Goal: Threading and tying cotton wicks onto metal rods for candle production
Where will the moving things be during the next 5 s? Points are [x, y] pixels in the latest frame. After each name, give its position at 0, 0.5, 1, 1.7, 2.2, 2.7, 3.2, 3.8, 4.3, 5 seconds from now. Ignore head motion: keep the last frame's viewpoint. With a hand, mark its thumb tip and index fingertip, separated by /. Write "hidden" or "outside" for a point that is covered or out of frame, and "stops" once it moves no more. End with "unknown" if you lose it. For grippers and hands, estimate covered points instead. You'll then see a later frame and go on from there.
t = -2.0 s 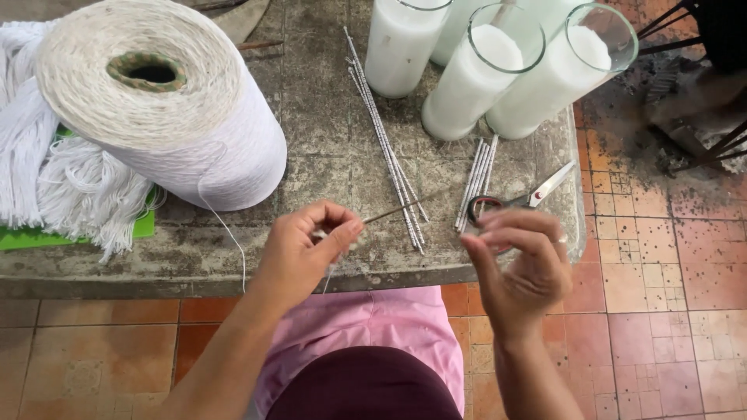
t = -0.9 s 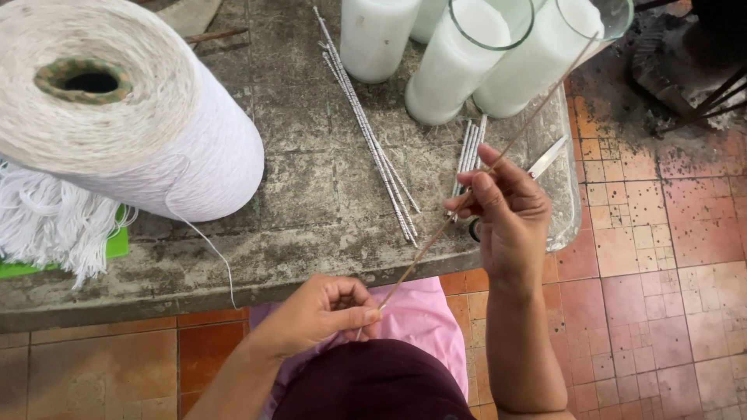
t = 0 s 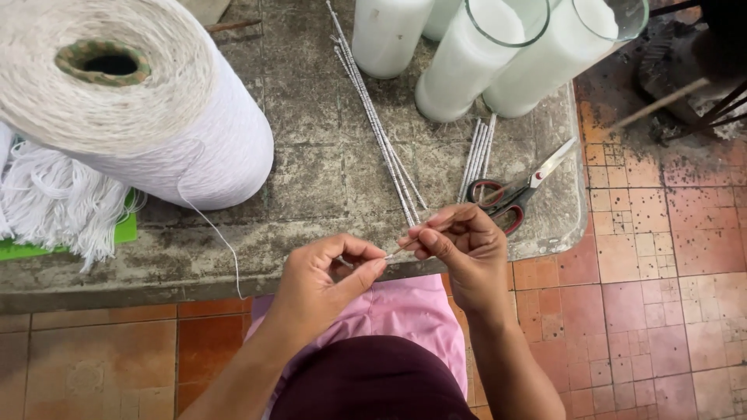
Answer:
thin brown rod: [514, 184] [504, 230] [500, 256] [490, 250] [489, 248] [499, 250] [495, 247] [493, 238] [489, 239] [489, 232]
white cotton wick thread: [383, 258] [375, 252] [366, 245] [374, 256] [377, 258] [382, 256] [384, 264] [373, 255] [364, 259] [366, 252]
left hand: [381, 269]/[382, 262] [378, 254]/[376, 252] [354, 248]/[356, 247] [373, 263]/[375, 260] [377, 280]/[380, 279] [381, 274]/[383, 282] [381, 278]/[378, 297] [367, 252]/[365, 269] [359, 239]/[361, 248] [374, 278]/[369, 292]
right hand: [423, 233]/[431, 224] [407, 261]/[417, 250] [403, 260]/[402, 252] [396, 257]/[382, 264] [407, 258]/[386, 251] [411, 255]/[390, 250] [403, 259]/[388, 252] [397, 262]/[385, 252] [386, 262]/[381, 255] [390, 246]/[387, 251]

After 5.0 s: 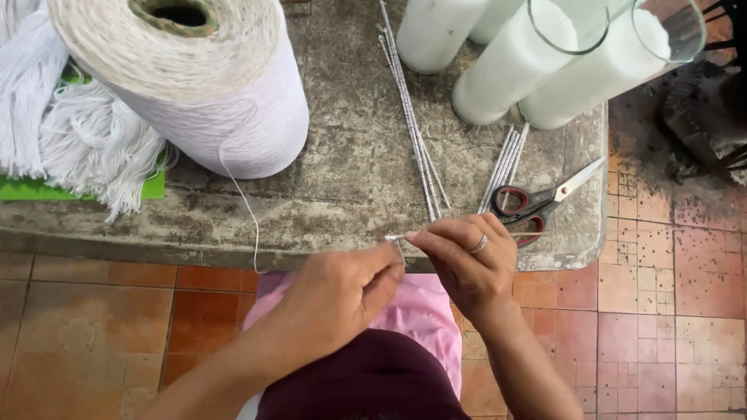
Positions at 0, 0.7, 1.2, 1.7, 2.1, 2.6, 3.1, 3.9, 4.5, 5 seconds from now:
thin brown rod: [523, 234] [518, 228] [527, 225] [534, 221] [534, 224] [542, 221] [547, 231] [525, 235] [526, 238] [531, 232]
left hand: [400, 265]/[391, 280] [380, 211]/[383, 224] [386, 227]/[384, 238] [398, 247]/[397, 247] [397, 232]/[399, 235] [397, 247]/[402, 245] [402, 253]/[404, 258] [404, 230]/[395, 249] [395, 206]/[389, 224] [402, 211]/[407, 229]
right hand: [420, 236]/[416, 241] [411, 235]/[403, 240] [419, 229]/[413, 232] [420, 227]/[419, 230] [420, 231]/[415, 235] [438, 237]/[417, 230] [435, 239]/[425, 238] [420, 252]/[408, 246] [420, 253]/[415, 246] [420, 241]/[418, 245]

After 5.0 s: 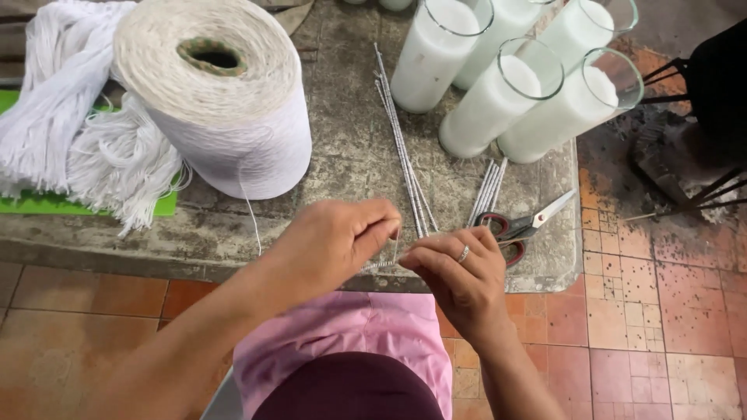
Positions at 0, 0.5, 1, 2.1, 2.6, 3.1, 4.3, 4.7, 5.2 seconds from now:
thin brown rod: [504, 244] [496, 237] [494, 231] [504, 255] [501, 247] [504, 247] [496, 244] [489, 250] [490, 248]
white cotton wick thread: [384, 264] [379, 253] hidden hidden [375, 260] [383, 258] [372, 252] [365, 270] [369, 270]
left hand: [393, 226]/[397, 243] [387, 222]/[391, 241] [397, 231]/[393, 241] [409, 265]/[392, 280] [408, 290]/[395, 298] [398, 283]/[409, 290] [397, 268]/[401, 275] [391, 221]/[386, 239] [389, 232]/[404, 237]
right hand: [408, 253]/[407, 257] [403, 246]/[401, 251] [405, 236]/[402, 241] [415, 272]/[411, 266] [419, 260]/[410, 259] [423, 253]/[419, 254] [411, 249]/[406, 250] [404, 262]/[402, 262] [408, 258]/[403, 263]

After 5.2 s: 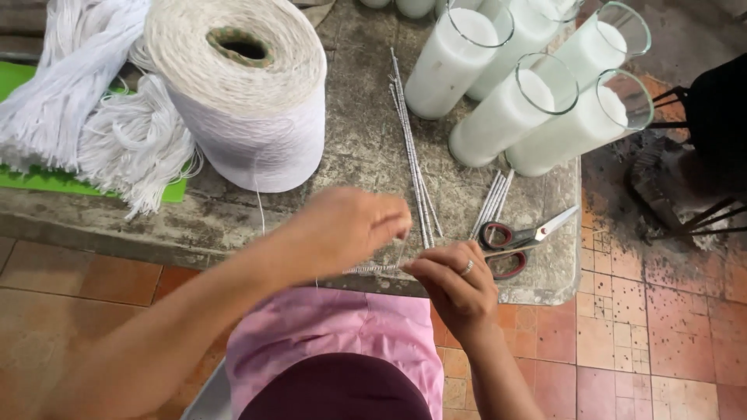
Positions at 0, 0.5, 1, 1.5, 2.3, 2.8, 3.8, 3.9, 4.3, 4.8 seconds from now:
thin brown rod: [497, 253] [503, 253] [506, 250] [504, 249] [510, 243] [499, 250] [431, 176] [425, 136] [400, 138] [387, 137]
white cotton wick thread: [376, 268] hidden hidden hidden [387, 252] [374, 274] [388, 276] [399, 263] [403, 245] [398, 252]
left hand: [399, 231]/[412, 237] [406, 254]/[410, 253] [412, 266]/[417, 273] [407, 269]/[422, 267] [401, 250]/[400, 268] [392, 246]/[398, 266] [406, 253]/[407, 241] [409, 243]/[410, 230] [399, 233]/[405, 227] [399, 233]/[402, 223]
right hand: [415, 258]/[410, 263] [415, 255]/[411, 261] [423, 251]/[419, 257] [422, 247]/[415, 255] [432, 249]/[426, 250] [424, 267]/[415, 265] [422, 253]/[428, 240] [401, 260]/[417, 238] [388, 259]/[403, 252] [389, 271]/[398, 259]

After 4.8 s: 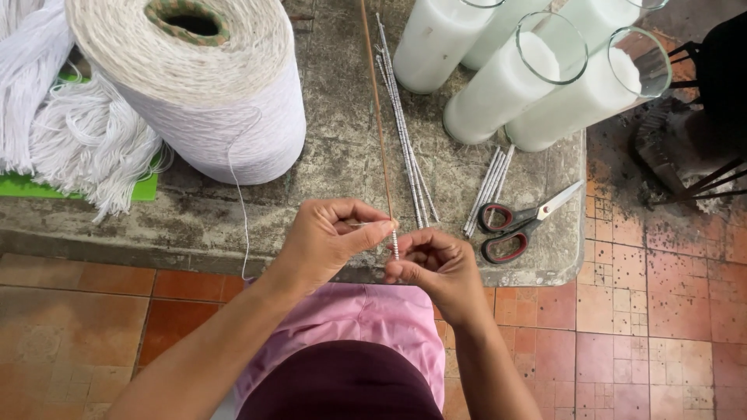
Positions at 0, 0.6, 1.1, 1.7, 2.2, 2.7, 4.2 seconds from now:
thin brown rod: [378, 119] [373, 123] [361, 127] [376, 126] [366, 125] [376, 131] [376, 137]
left hand: [394, 226]/[396, 215] [396, 220]/[397, 216] [397, 227]/[398, 223] [392, 232]/[393, 225] [385, 225]/[385, 220] [385, 226]/[389, 224] [413, 253]/[417, 249]
right hand: [386, 264]/[395, 249] [387, 264]/[392, 255] [402, 261]/[394, 262] [397, 251]/[380, 248] [392, 250]/[382, 250] [377, 249]/[384, 245] [409, 258]/[399, 281]

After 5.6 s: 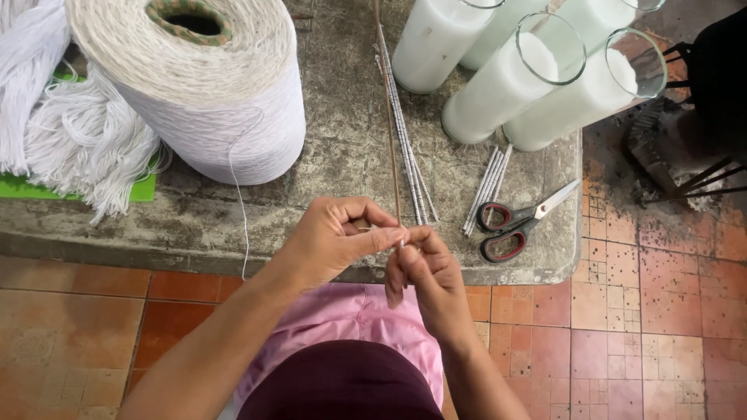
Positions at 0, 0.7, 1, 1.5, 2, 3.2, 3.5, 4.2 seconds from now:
thin brown rod: [391, 134] [374, 137] [376, 142] [375, 155] [371, 158] [377, 149] [370, 138] [354, 139]
white cotton wick thread: [402, 244] [407, 256] [399, 263] [399, 266] [402, 261] [404, 256] [406, 252] [405, 261]
left hand: [407, 236]/[408, 223] [407, 251]/[423, 249] [408, 252]/[392, 243] [406, 257]/[396, 254] [408, 254]/[396, 249] [407, 242]/[400, 242] [402, 237]/[420, 217] [399, 251]/[409, 246]
right hand: [410, 246]/[397, 256] [415, 261]/[408, 288] [412, 265]/[409, 291] [413, 273]/[412, 302] [414, 266]/[413, 295] [414, 262]/[410, 293] [415, 262]/[413, 292] [416, 269]/[417, 301]

